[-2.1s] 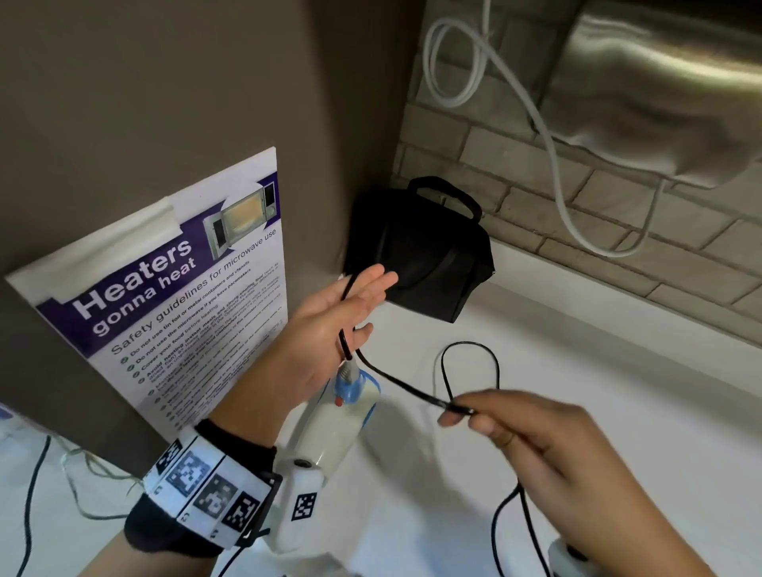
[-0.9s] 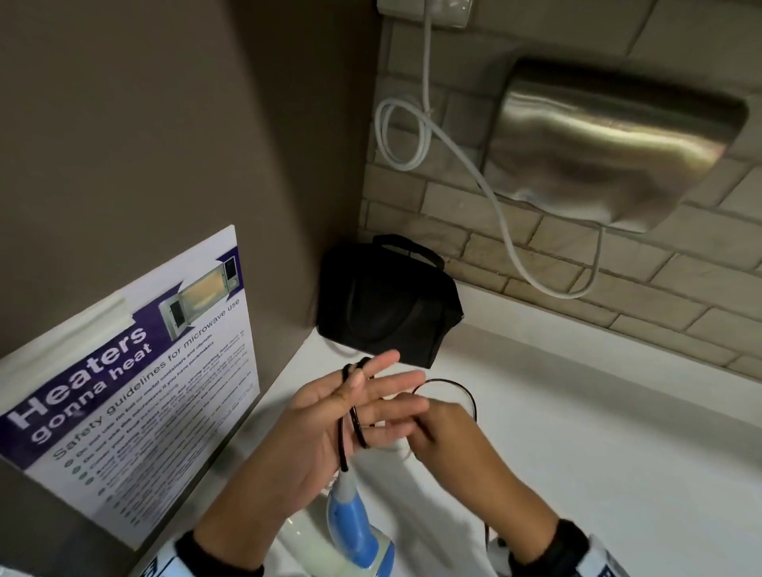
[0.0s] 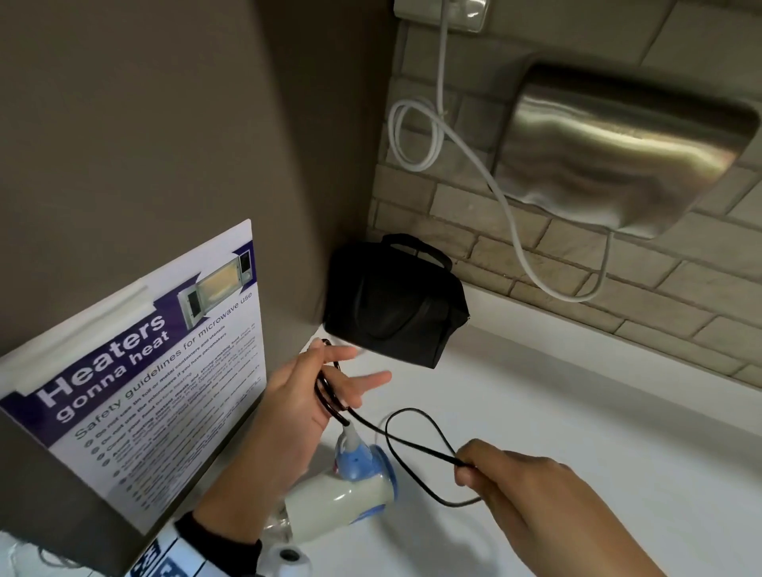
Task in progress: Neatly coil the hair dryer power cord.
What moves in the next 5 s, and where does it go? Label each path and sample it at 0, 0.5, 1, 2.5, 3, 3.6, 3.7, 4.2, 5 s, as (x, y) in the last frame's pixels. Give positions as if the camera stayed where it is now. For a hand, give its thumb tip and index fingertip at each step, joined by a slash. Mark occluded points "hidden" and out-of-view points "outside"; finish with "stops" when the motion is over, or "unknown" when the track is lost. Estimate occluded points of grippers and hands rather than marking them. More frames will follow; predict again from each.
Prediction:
white and blue hair dryer with black cord: (349, 488) (338, 471) (356, 495) (365, 504) (358, 497) (363, 513) (363, 512) (361, 507) (352, 503)
left hand: (319, 345)/(349, 358) (307, 343)/(303, 312) (406, 395)/(423, 370) (393, 373)/(424, 381) (357, 355)/(375, 333) (388, 372)/(408, 352) (396, 384)/(420, 367) (397, 394)/(425, 396) (353, 358)/(376, 354)
right hand: (451, 461)/(456, 447) (487, 492)/(488, 529) (478, 325)/(460, 338) (384, 417)/(370, 403) (430, 501)/(398, 480) (497, 405)/(466, 412) (447, 353)/(439, 365) (382, 372)/(392, 396) (439, 511)/(430, 505)

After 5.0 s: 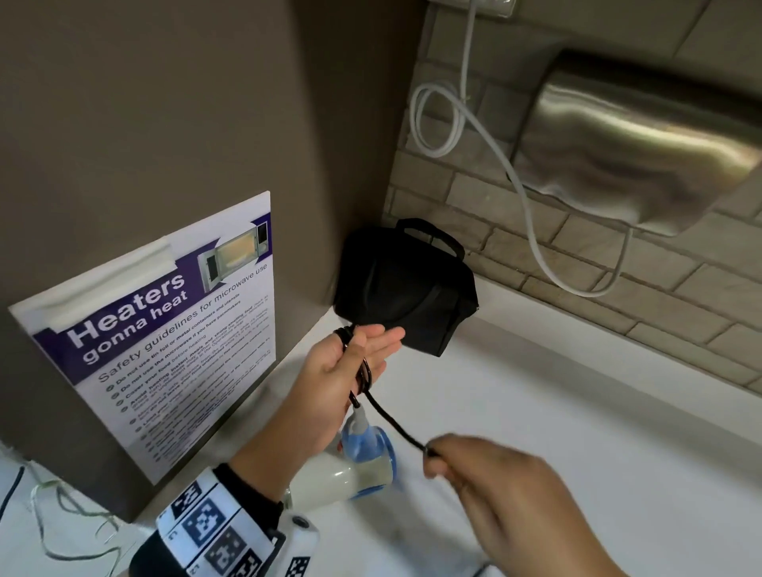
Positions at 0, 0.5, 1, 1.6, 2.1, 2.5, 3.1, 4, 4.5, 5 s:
white and blue hair dryer with black cord: (350, 466) (355, 478) (355, 473) (350, 469) (349, 478) (354, 483) (352, 474) (358, 483) (348, 497) (345, 496)
left hand: (360, 332)/(382, 332) (397, 373)/(426, 386) (389, 355)/(409, 364) (352, 338)/(373, 328) (391, 373)/(420, 377) (383, 366)/(418, 370) (353, 345)/(377, 335) (396, 371)/(421, 398) (391, 367)/(388, 396) (382, 363)/(375, 400)
right hand: (433, 478)/(425, 472) (411, 310)/(406, 326) (394, 408)/(375, 410) (416, 472)/(424, 462) (414, 336)/(406, 350) (398, 383)/(390, 395) (413, 448)/(390, 448) (388, 349)/(395, 367) (395, 392)/(374, 377) (401, 377)/(373, 398)

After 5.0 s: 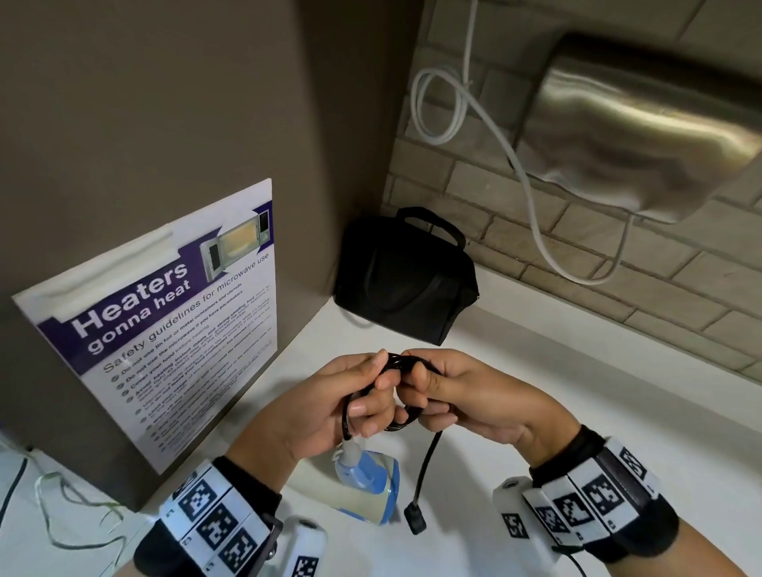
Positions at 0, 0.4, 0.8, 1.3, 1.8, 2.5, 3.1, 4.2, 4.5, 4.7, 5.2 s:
white and blue hair dryer with black cord: (354, 482) (355, 480) (357, 474) (361, 476) (361, 475) (362, 471) (361, 470) (366, 469) (366, 462) (367, 463) (361, 456)
left hand: (389, 350)/(382, 388) (391, 349)/(390, 379) (390, 363)/(397, 387) (403, 369)/(394, 395) (389, 357)/(381, 387) (384, 350)/(379, 375) (381, 349)/(381, 370) (377, 344)/(381, 368) (371, 340)/(375, 362) (378, 341)/(378, 365) (368, 328)/(370, 352)
right hand: (408, 364)/(378, 385) (416, 356)/(402, 382) (416, 363)/(421, 378) (429, 339)/(433, 374) (462, 379)/(453, 402) (439, 340)/(426, 333) (414, 369)/(413, 345) (407, 399)/(391, 356) (484, 411)/(457, 398) (517, 441)/(492, 442) (466, 462)/(452, 464)

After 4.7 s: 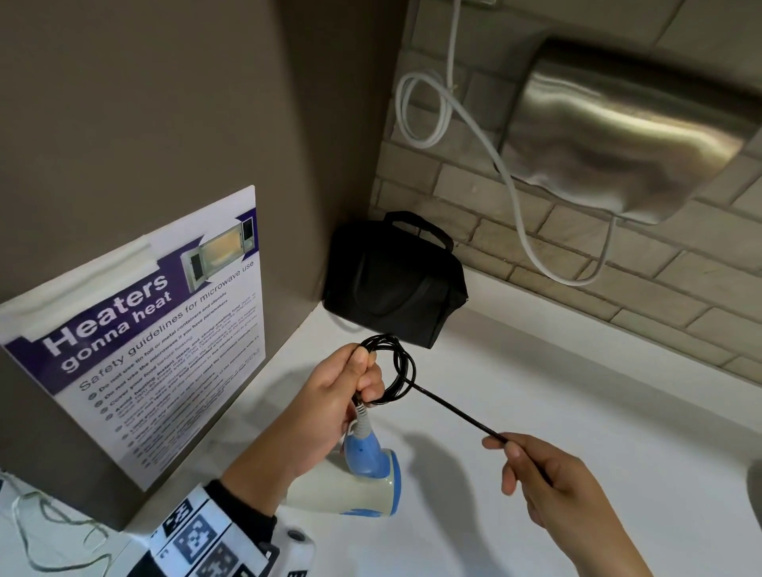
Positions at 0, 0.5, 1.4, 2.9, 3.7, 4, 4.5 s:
white and blue hair dryer with black cord: (357, 473) (351, 467) (349, 455) (350, 454) (349, 454) (359, 444) (345, 452)
left hand: (367, 349)/(367, 373) (356, 335)/(358, 360) (359, 344)/(364, 365) (365, 342)/(369, 365) (353, 334)/(379, 344) (342, 330)/(372, 338) (331, 327)/(361, 338)
right hand: (508, 445)/(482, 447) (457, 468)/(444, 470) (464, 390)/(454, 395) (413, 377)/(386, 355) (389, 453)/(373, 407) (341, 522)/(305, 499) (465, 503)/(421, 466)

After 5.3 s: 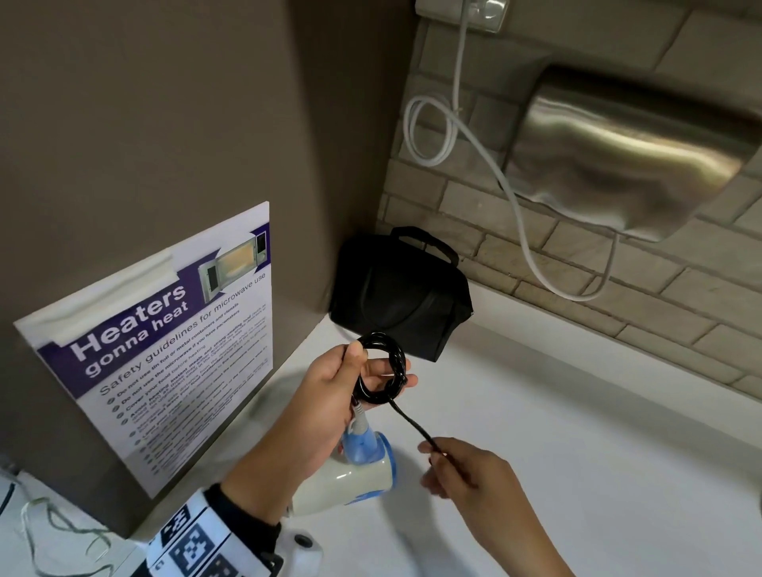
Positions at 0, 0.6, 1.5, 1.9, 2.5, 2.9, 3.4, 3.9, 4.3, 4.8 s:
white and blue hair dryer with black cord: (352, 468) (358, 471) (367, 476) (372, 479) (375, 478) (373, 477) (370, 472) (371, 473) (372, 469) (372, 476)
left hand: (355, 344)/(385, 356) (370, 355)/(398, 369) (380, 361)/(397, 382) (387, 377)/(416, 383) (385, 364)/(406, 381) (399, 367)/(413, 380) (399, 362)/(409, 372) (416, 371)/(428, 359) (409, 360)/(424, 351) (411, 361)/(432, 357)
right hand: (438, 463)/(412, 460) (419, 401)/(409, 377) (410, 410)/(395, 394) (400, 413)/(394, 390) (399, 395)/(391, 370) (419, 361)/(418, 355) (431, 324)/(423, 322) (428, 319)/(415, 313) (436, 309)/(421, 299) (452, 315)/(443, 311)

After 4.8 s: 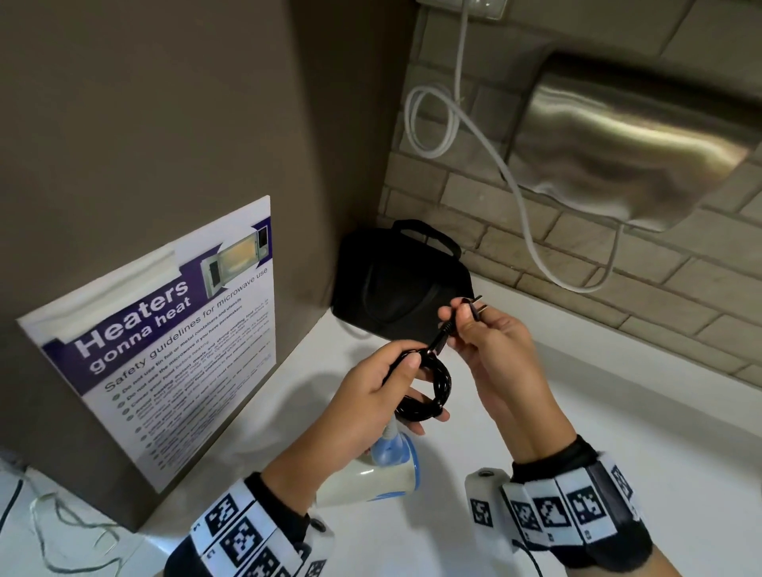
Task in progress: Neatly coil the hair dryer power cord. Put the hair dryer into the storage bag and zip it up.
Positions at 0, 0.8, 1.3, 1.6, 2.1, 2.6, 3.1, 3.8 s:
white and blue hair dryer with black cord: (379, 469) (383, 469) (396, 462) (428, 514) (441, 540) (443, 540) (437, 522) (437, 522)
black storage bag with handles: (401, 284) (401, 284) (401, 284) (401, 284) (401, 284) (401, 284) (401, 284) (374, 319)
left hand: (416, 355)/(436, 351) (405, 342)/(429, 351) (412, 439)/(410, 408) (446, 452)/(437, 439) (449, 480)/(440, 472) (439, 466)/(425, 462) (358, 426)/(359, 411) (332, 385)/(344, 374)
right hand: (456, 308)/(447, 304) (436, 367)/(423, 368) (478, 367)/(467, 371) (483, 411)/(475, 420) (487, 455)/(498, 478) (484, 458)/(490, 456) (409, 307)/(419, 275) (423, 299)/(421, 288)

